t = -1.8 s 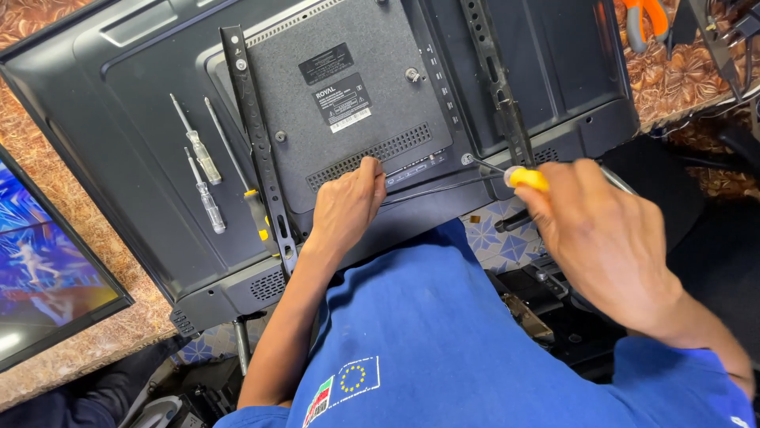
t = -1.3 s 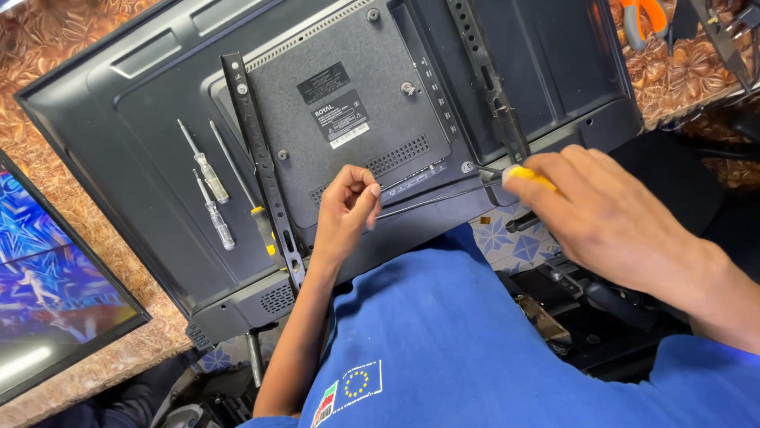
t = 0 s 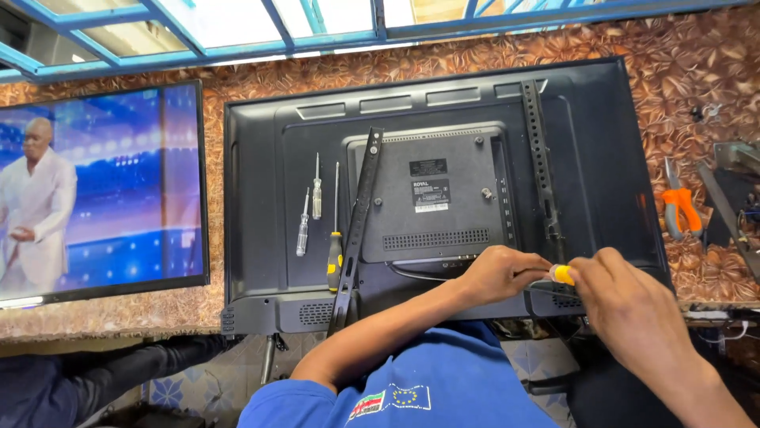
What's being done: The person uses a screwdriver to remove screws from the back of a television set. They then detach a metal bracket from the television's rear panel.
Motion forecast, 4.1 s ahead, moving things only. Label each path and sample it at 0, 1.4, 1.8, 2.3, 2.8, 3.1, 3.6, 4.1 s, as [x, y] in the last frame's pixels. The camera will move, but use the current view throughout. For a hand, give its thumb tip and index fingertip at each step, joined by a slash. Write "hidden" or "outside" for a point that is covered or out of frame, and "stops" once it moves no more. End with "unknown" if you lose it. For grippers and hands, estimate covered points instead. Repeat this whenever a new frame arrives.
yellow-handled screwdriver: [558, 273] [570, 269] [577, 274] [574, 271] [608, 272] [609, 279] [548, 257] [430, 267]
left hand: [548, 276]/[555, 271] [552, 281]/[545, 268] [555, 285]/[550, 273] [550, 278]/[542, 271] [514, 239]/[511, 257] [505, 244]/[513, 276] [417, 254]/[418, 280] [334, 265]/[351, 291]
right hand: [577, 277]/[580, 271] [579, 282]/[571, 262] [583, 275]/[570, 250] [566, 283]/[564, 237] [622, 277]/[632, 244] [642, 286]/[669, 264] [590, 253]/[617, 234] [441, 262]/[443, 248]

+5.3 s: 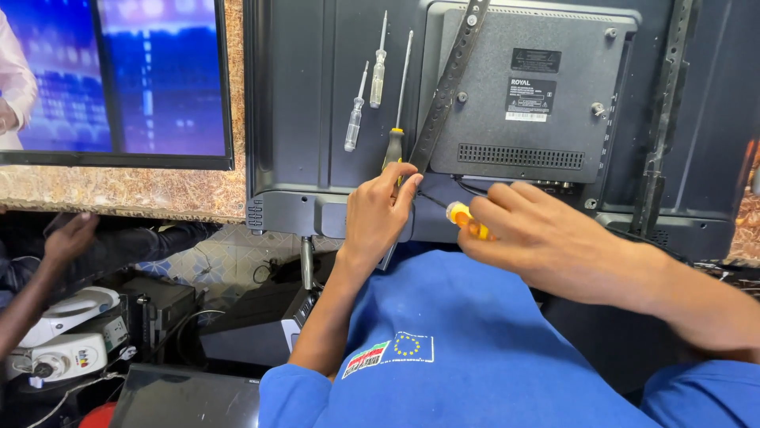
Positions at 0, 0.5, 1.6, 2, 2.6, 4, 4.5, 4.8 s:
yellow-handled screwdriver: [458, 214] [447, 203] [447, 185] [453, 186] [449, 188] [695, 134] [617, 136] [629, 137]
left hand: [416, 179]/[412, 178] [432, 198]/[445, 192] [433, 192]/[441, 176] [440, 197]/[441, 184] [452, 203]/[428, 188] [458, 124]/[428, 119] [455, 127]/[429, 138] [457, 126]/[428, 137]
right hand: [490, 228]/[468, 233] [492, 201]/[465, 228] [457, 199]/[437, 191] [475, 203]/[426, 188] [446, 201]/[428, 184] [652, 166]/[661, 130] [600, 153]/[608, 144] [609, 154]/[613, 147]

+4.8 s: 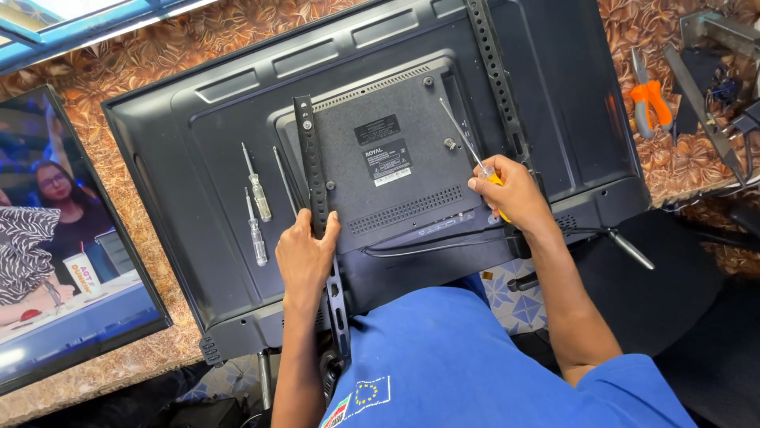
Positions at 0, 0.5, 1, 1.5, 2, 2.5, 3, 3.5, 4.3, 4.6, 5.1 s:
yellow-handled screwdriver: [481, 164] [481, 161] [495, 135] [503, 133] [507, 129] [505, 127] [499, 132] [512, 138] [514, 143] stops
black perforated metal bracket: [321, 220] [323, 211] [325, 205] stops
black TV rear cover with ROYAL label: [382, 157] [384, 156] [387, 152] [392, 147] [391, 151] [387, 151] [392, 148] [392, 148] [404, 142] stops
left hand: [333, 218]/[318, 233] [339, 209]/[321, 232] [347, 203]/[319, 233] [399, 183]/[381, 197] [413, 192]/[403, 205] [459, 141]/[470, 132] [463, 122]/[466, 132] [461, 124]/[477, 124] [474, 119]/[469, 128] [470, 121]/[459, 129] [471, 118]/[459, 128]
right hand: [471, 185]/[474, 176] [475, 184]/[477, 172] [493, 159]/[488, 135] [491, 151]/[488, 127] [493, 141]/[488, 122] [491, 140]/[488, 122] [485, 146]/[485, 126] [498, 152]/[496, 129] [503, 155]/[497, 132] [503, 159]/[497, 136] [503, 160]/[496, 138]

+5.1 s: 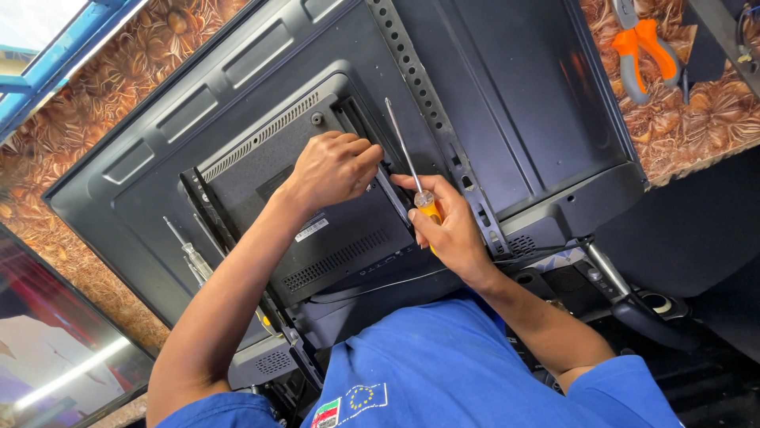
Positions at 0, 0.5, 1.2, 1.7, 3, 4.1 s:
yellow-handled screwdriver: [419, 190] [418, 189] [403, 219] [394, 229] [411, 238] [411, 233]
black perforated metal bracket: [243, 269] [243, 269] [243, 269] [243, 269] [243, 269] [269, 282]
left hand: [373, 156]/[365, 168] [370, 155]/[367, 166] [281, 124]/[278, 136] [281, 133]/[284, 142] [325, 317]/[321, 321] [284, 329]/[250, 323]
right hand: [410, 212]/[402, 182] [411, 214]/[402, 184] [401, 252]/[398, 210] [401, 254]/[392, 208] [412, 243]/[413, 231] [412, 238]/[411, 231]

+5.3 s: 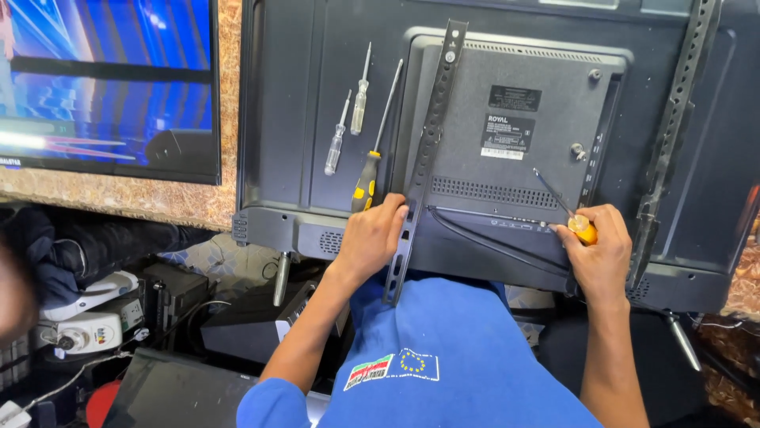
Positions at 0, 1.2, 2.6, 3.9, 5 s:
black TV rear cover with ROYAL label: [507, 131] [492, 153] [503, 125] [511, 117] [541, 109]
left hand: [402, 209]/[403, 208] [409, 196]/[385, 163] [397, 203]/[392, 163] [602, 129]/[643, 121] [608, 124]/[605, 130]
right hand: [554, 223]/[577, 220] [569, 226]/[575, 215] [574, 216]/[580, 220] [574, 217]/[577, 217] [581, 215]/[587, 220]

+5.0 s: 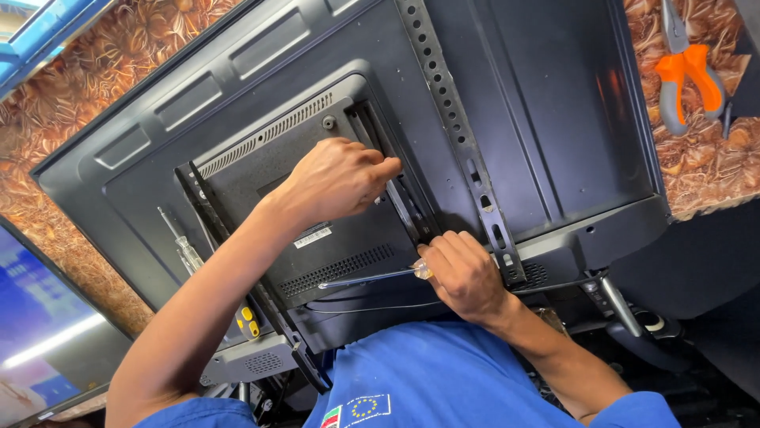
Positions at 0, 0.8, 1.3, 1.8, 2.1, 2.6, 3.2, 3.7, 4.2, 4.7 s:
yellow-handled screwdriver: [413, 271] [413, 268] [411, 266] [420, 275] [425, 309] [427, 322] [446, 327] [451, 325] [439, 306] [433, 177]
black TV rear cover with ROYAL label: [302, 208] [295, 205] [294, 209] [290, 220] [303, 212] [302, 213] [307, 218] [307, 219] [304, 218] [304, 210]
left hand: [378, 173]/[380, 179] [382, 172]/[385, 169] [382, 178]/[388, 164] [308, 114]/[288, 138] [303, 112]/[298, 131] [309, 136]/[278, 142] [327, 167]/[272, 152] [325, 166]/[274, 153] [316, 163]/[272, 147] [260, 155]/[238, 173]
right hand: [423, 258]/[429, 262] [422, 253]/[429, 261] [418, 260]/[423, 257] [431, 272]/[417, 255] [426, 299]/[421, 284] [426, 311]/[422, 299] [437, 303]/[437, 296] [441, 305]/[439, 296] [430, 289]/[430, 276] [438, 207]/[436, 170]

